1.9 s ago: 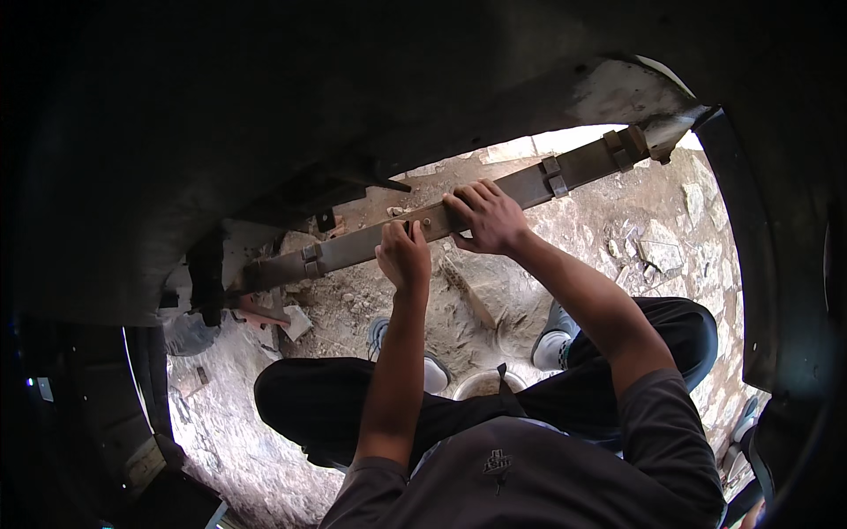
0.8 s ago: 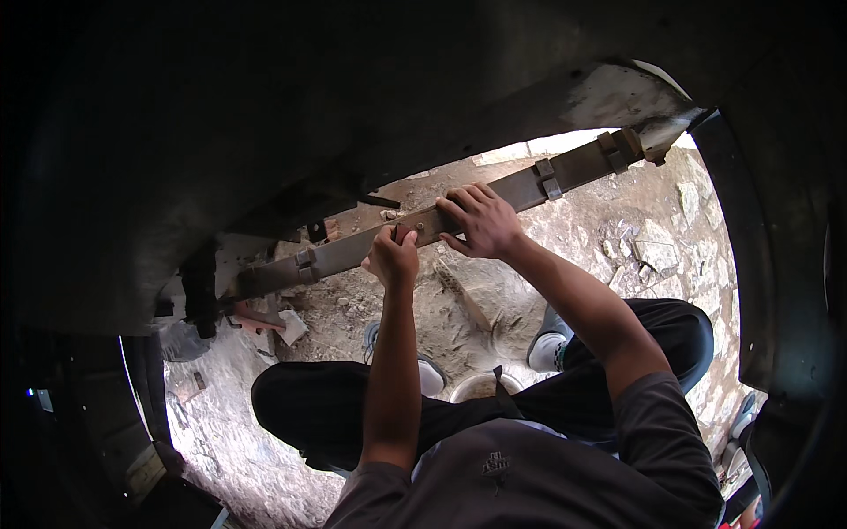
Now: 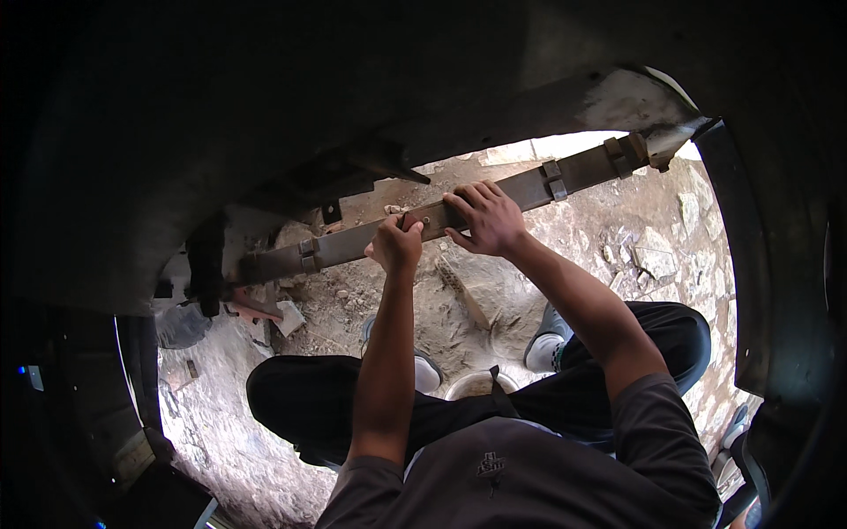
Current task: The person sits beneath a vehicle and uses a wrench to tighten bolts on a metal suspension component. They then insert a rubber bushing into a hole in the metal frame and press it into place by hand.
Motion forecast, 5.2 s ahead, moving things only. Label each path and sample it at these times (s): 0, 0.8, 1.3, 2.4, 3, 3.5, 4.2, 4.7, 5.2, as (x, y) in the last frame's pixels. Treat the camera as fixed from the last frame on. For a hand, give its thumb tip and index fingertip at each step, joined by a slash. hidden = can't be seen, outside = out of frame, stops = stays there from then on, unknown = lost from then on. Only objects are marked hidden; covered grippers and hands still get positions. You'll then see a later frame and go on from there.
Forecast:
folded reddish-brown sandpaper: (409, 221) (400, 208) (396, 206) (395, 209) (400, 210) (395, 210) (393, 223) (392, 216) (392, 210)
left hand: (420, 224)/(406, 223) (411, 212)/(397, 212) (408, 210)/(396, 210) (404, 210)/(394, 211) (408, 211)/(399, 213) (401, 213)/(394, 215) (403, 225)/(393, 226) (399, 221)/(391, 220) (400, 215)/(391, 215)

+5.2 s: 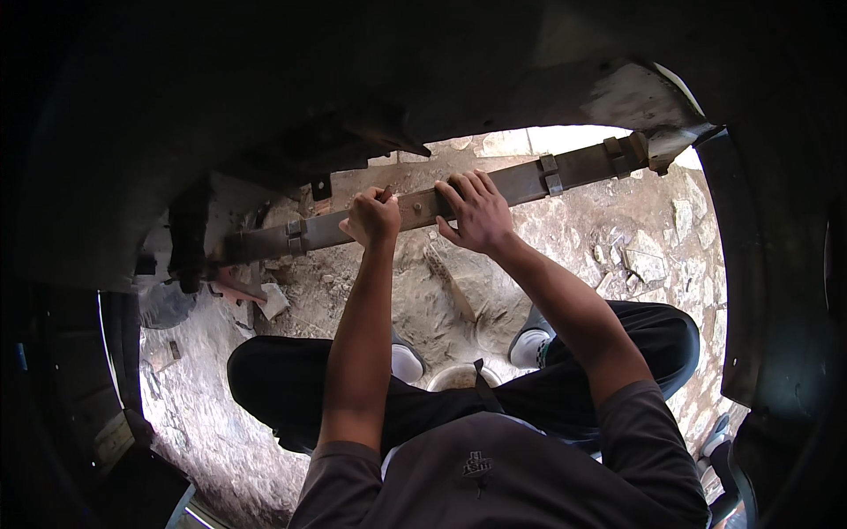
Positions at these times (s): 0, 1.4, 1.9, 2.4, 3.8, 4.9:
folded reddish-brown sandpaper: (385, 194) (399, 216) (401, 211) (398, 193) (401, 206) (398, 203)
left hand: (393, 200)/(384, 200) (410, 215)/(399, 215) (409, 210)/(399, 210) (409, 198)/(400, 197) (410, 209)/(401, 206) (407, 209)/(399, 206)

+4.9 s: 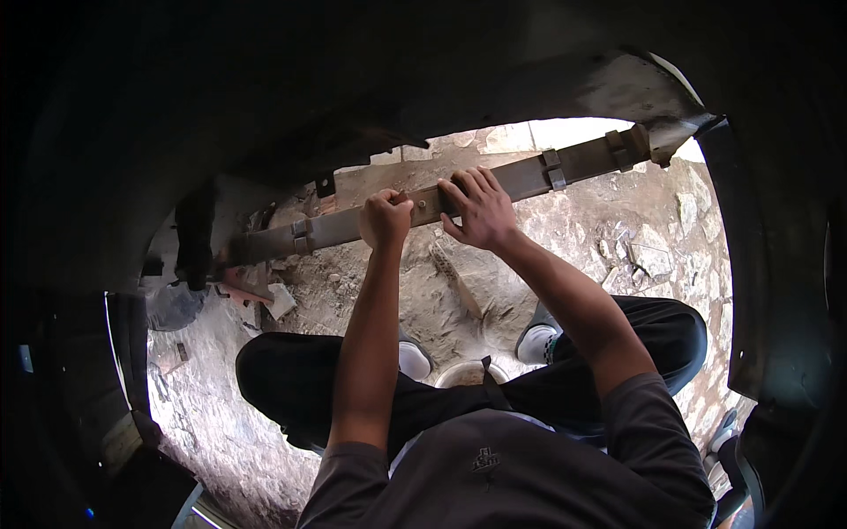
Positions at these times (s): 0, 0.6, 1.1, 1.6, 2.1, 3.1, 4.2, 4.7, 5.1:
left hand: (409, 202)/(400, 200) (406, 192)/(398, 190) (411, 202)/(403, 203) (406, 203)/(398, 204) (412, 209)/(403, 210) (405, 204)/(396, 203) (402, 202)/(392, 201) (397, 196)/(387, 194) (394, 192)/(385, 190)

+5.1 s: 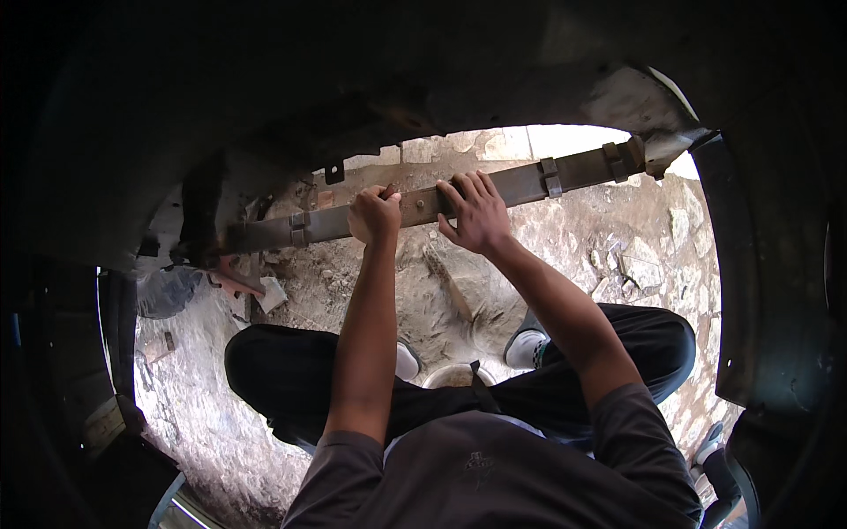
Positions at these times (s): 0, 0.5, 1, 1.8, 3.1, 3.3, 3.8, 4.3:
folded reddish-brown sandpaper: (388, 192) (395, 225) (409, 231) (411, 228) hidden hidden hidden hidden
left hand: (396, 196)/(387, 193) (406, 223)/(396, 225) (387, 209)/(408, 207) (397, 213)/(413, 213) (379, 184)/(372, 202) stops
right hand: (442, 215)/(445, 179) (443, 216)/(444, 180) (414, 229)/(419, 199) (422, 243)/(416, 211) (440, 236)/(438, 193) (434, 219)/(435, 176) stops

